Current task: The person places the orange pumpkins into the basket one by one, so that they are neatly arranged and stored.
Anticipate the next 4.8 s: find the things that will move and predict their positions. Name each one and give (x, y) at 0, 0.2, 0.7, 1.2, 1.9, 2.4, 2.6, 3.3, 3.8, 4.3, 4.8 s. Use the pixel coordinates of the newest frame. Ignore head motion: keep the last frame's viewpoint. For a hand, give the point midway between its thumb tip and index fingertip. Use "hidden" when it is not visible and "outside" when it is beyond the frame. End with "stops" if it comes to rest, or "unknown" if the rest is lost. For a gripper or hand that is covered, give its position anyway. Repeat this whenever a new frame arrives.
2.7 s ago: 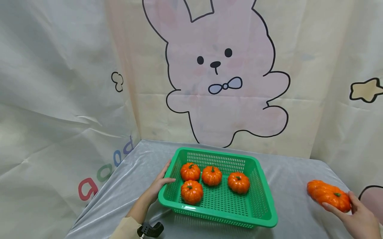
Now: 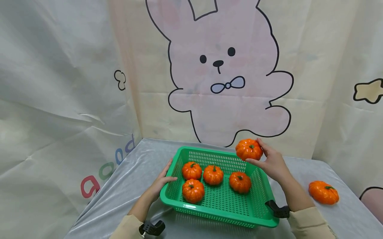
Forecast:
small orange pumpkin: (249, 150) (242, 152) (229, 160) (221, 171) (216, 186) (215, 192) (215, 193) stops
right hand: (256, 149) (248, 152) (234, 160) (226, 170) (220, 184) (218, 190) (218, 191) (215, 193) (216, 193) (216, 191) (216, 186)

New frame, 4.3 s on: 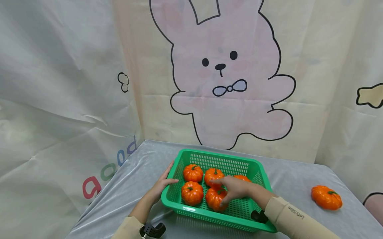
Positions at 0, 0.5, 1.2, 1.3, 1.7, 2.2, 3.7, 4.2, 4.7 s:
right hand: (217, 194) (217, 188) (235, 173) (239, 172) (254, 166) (275, 167) unknown

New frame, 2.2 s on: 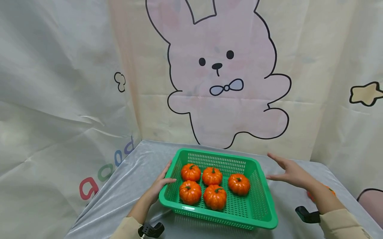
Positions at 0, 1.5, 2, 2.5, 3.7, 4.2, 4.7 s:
small orange pumpkin: (323, 194) (323, 194) (320, 193) (321, 192) (319, 192) (321, 192) (319, 183)

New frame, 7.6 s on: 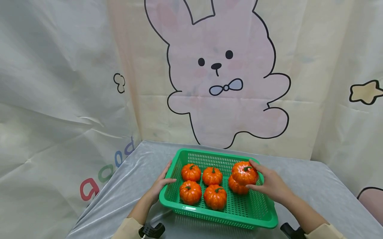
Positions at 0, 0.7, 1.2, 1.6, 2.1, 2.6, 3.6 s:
small orange pumpkin: (245, 173) (241, 182) (240, 189) (239, 194) (238, 199) (238, 202) (241, 204)
right hand: (251, 174) (246, 182) (243, 189) (242, 194) (242, 201) (241, 204) (245, 205)

